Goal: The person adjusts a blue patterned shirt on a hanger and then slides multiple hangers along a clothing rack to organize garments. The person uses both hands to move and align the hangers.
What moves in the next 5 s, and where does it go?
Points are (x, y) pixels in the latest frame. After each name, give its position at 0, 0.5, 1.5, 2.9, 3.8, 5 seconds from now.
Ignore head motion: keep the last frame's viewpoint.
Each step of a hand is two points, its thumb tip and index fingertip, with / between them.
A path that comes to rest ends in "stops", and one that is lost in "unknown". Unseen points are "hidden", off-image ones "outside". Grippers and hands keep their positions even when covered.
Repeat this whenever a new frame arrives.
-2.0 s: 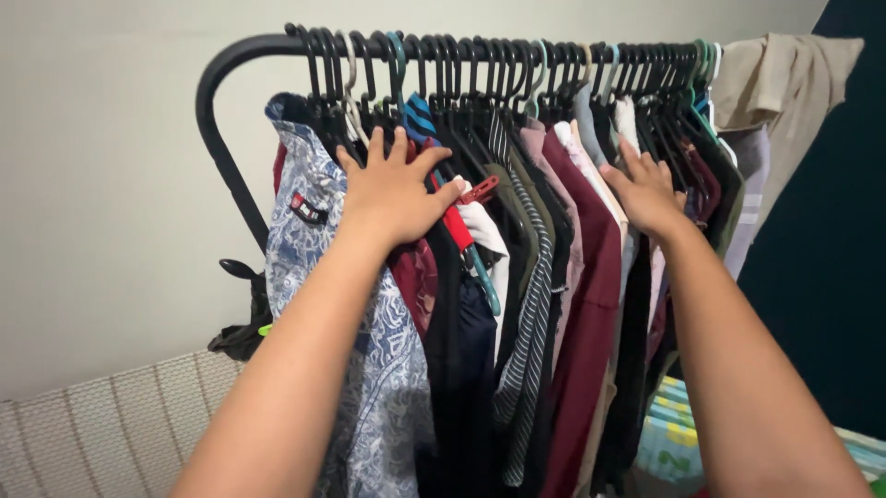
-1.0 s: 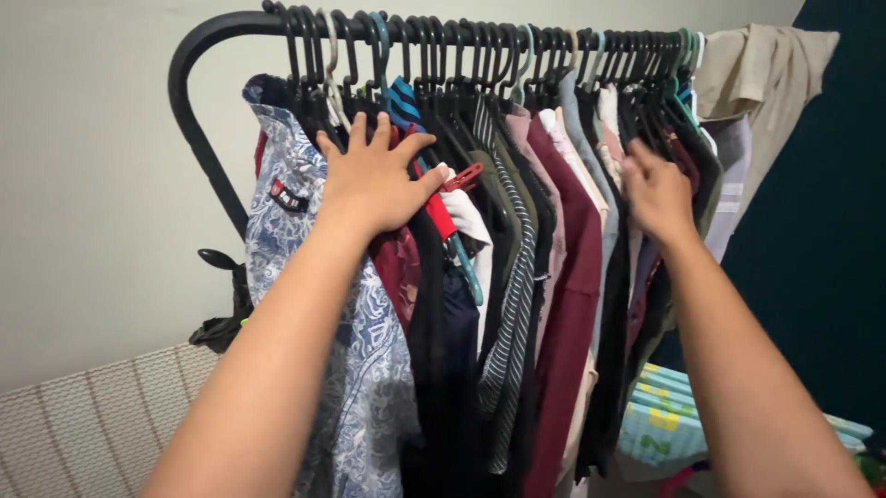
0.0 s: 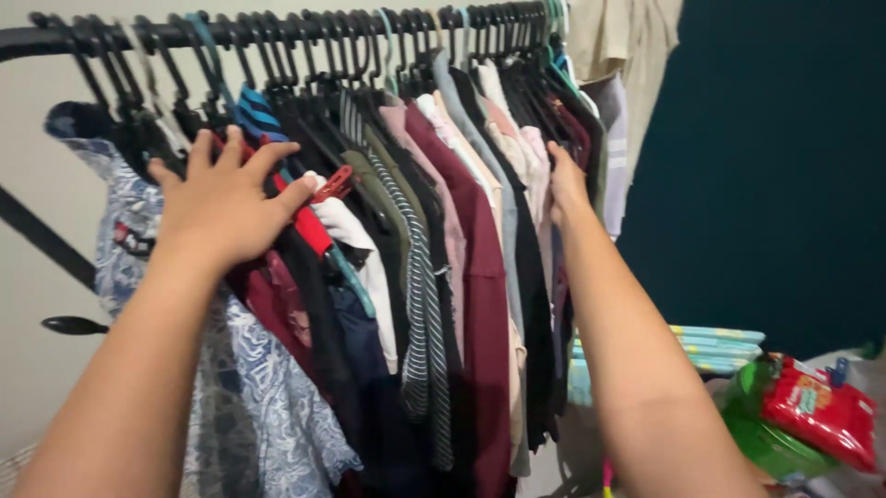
blue patterned shirt on hanger: (242, 353) (242, 353) (242, 353) (242, 353) (242, 353) (180, 372)
dark striped shirt on hanger: (421, 284) (421, 284) (421, 284) (421, 284) (436, 262) (420, 233)
cream and pink floral garment on hanger: (505, 131) (505, 131) (487, 117) (471, 127) stops
pale pink shirt on hanger: (541, 208) (500, 183) stops
dark maroon garment on hanger: (576, 138) (569, 133) (533, 139) stops
left hand: (309, 182)/(288, 147) (309, 177)/(291, 155) (302, 173)/(285, 153) (291, 176)/(279, 154) (290, 177)/(281, 150) (208, 300)/(112, 216)
right hand: (554, 146)/(542, 151) (552, 154)/(557, 161) (487, 137)/(496, 134) (403, 166)/(399, 156) (411, 152)/(415, 149) (318, 195)/(322, 174)

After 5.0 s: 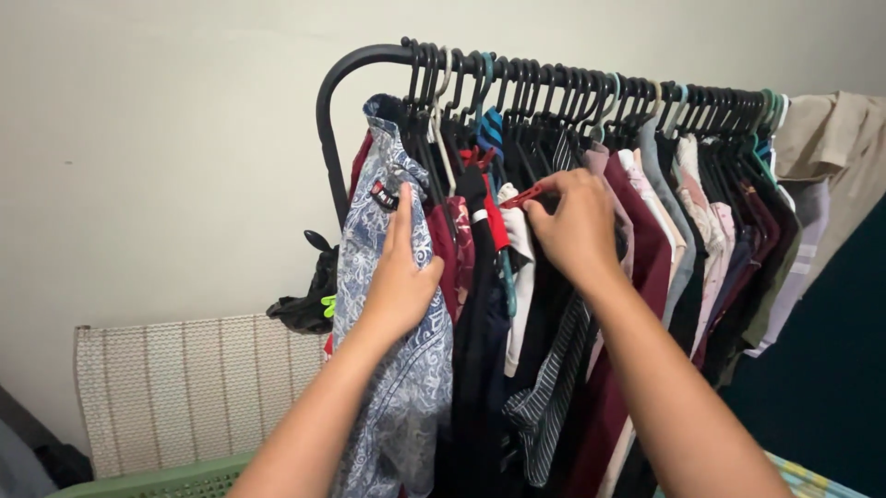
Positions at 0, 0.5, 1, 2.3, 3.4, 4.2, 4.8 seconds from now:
blue patterned shirt on hanger: (395, 304) (380, 294) (407, 300) (435, 281) (435, 300) (411, 319) (446, 352)
left hand: (438, 260)/(405, 179) (440, 311)/(393, 233) (346, 293)/(347, 261) (397, 266)/(397, 258) (394, 311)/(399, 294) (432, 193)/(434, 146) (437, 195)/(444, 153)
right hand: (528, 210)/(538, 194) (469, 217)/(468, 180) (442, 226)/(462, 219) (454, 238)/(476, 236) (457, 282)/(483, 263) (425, 398)/(429, 330) (507, 393)/(550, 406)

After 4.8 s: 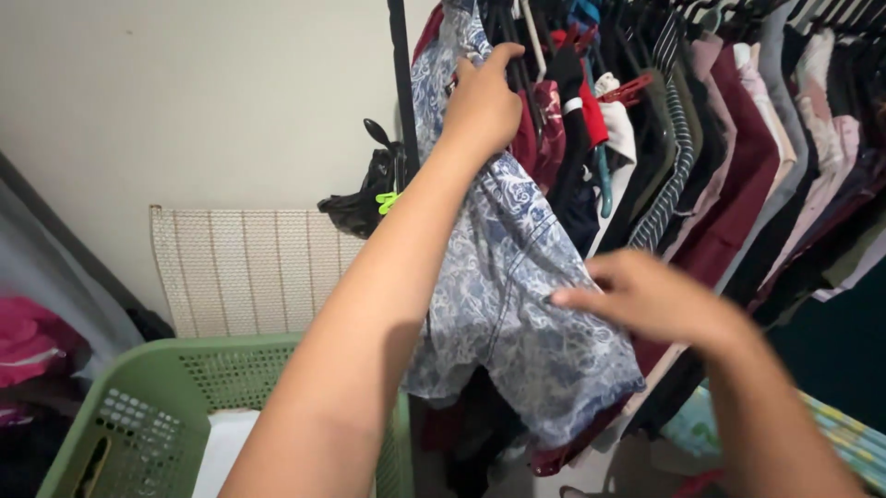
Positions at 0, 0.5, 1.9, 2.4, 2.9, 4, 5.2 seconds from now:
blue patterned shirt on hanger: (498, 263) (485, 216) (485, 204) (488, 201) (497, 200) (503, 199) (516, 213)
left hand: (505, 97)/(517, 48) (531, 62)/(488, 53) (529, 63)/(513, 2) (519, 63)/(538, 48) (540, 68)/(534, 50) (535, 74)/(544, 45) (549, 66)/(546, 42)
right hand: (561, 301)/(603, 317) (560, 55)/(597, 4) (571, 76)/(585, 69) (569, 79)/(578, 85) (573, 83)/(579, 87) (654, 48)/(649, 31) (702, 120)/(706, 112)

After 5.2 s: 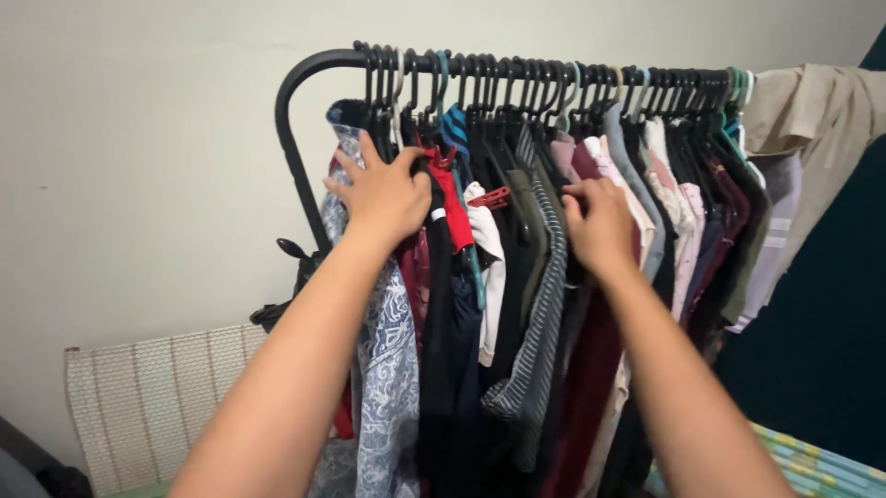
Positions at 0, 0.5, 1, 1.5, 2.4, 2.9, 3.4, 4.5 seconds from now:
cream and pink floral garment on hanger: (667, 187) (667, 187) (667, 187) (667, 187) (661, 173) (663, 169) (663, 166) (665, 177)
left hand: (421, 177)/(418, 157) (485, 195)/(473, 180) stops
right hand: (566, 202)/(567, 195) (550, 206)/(550, 200) (636, 201)/(634, 179) (623, 205)/(621, 192) (665, 204)/(673, 192) (648, 184)/(660, 196) (671, 190)/(676, 188) (676, 204)/(680, 204)

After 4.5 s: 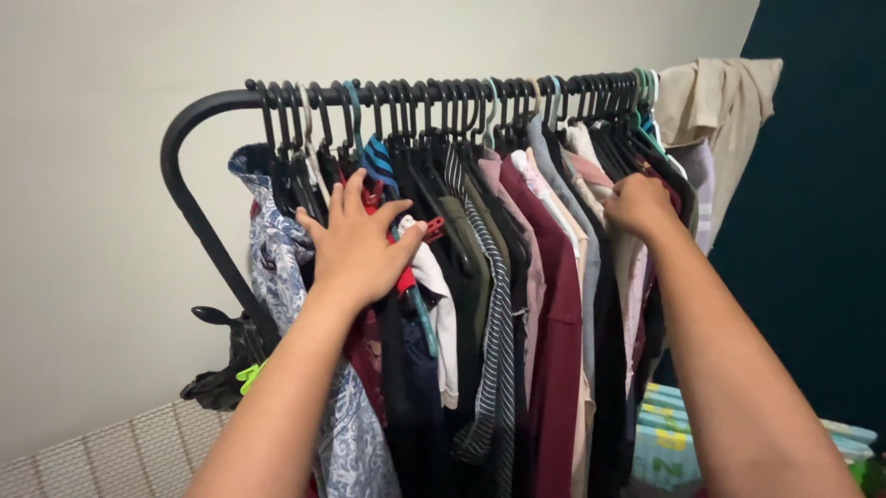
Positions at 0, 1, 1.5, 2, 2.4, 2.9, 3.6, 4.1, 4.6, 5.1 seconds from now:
pale pink shirt on hanger: (634, 277) (648, 283) (645, 271) (644, 272) (626, 261) stops
dark maroon garment on hanger: (667, 194) (667, 194) (667, 194) (667, 194) (655, 202) (652, 210) (652, 205) (649, 194) stops
right hand: (606, 201)/(610, 200) (612, 206)/(610, 199) (617, 212)/(620, 189) (622, 213)/(622, 190) (630, 225)/(622, 228) (649, 214)/(646, 215) (640, 218)/(644, 204) (642, 213)/(644, 206) (660, 205)/(661, 198) (660, 207)/(660, 191)

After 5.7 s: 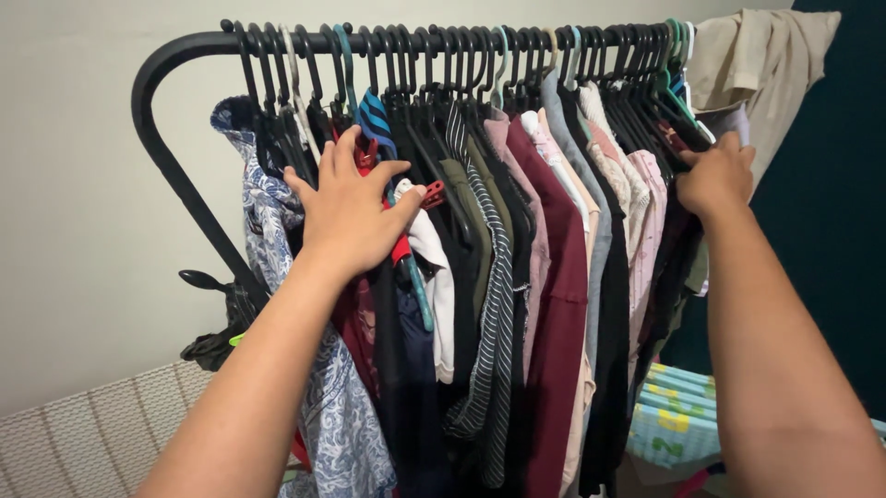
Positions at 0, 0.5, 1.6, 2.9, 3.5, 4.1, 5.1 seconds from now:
left hand: (417, 192)/(400, 167) (418, 192)/(400, 169) (448, 177)/(430, 159) (431, 175)/(419, 158) (432, 176)/(420, 154) (388, 195)/(361, 160) (396, 168)/(348, 135)
right hand: (683, 170)/(696, 162) (695, 165)/(689, 142) (629, 121)/(637, 108) (501, 147)/(525, 119) (503, 147)/(526, 120) (506, 147)/(527, 121) (451, 178)/(464, 170)

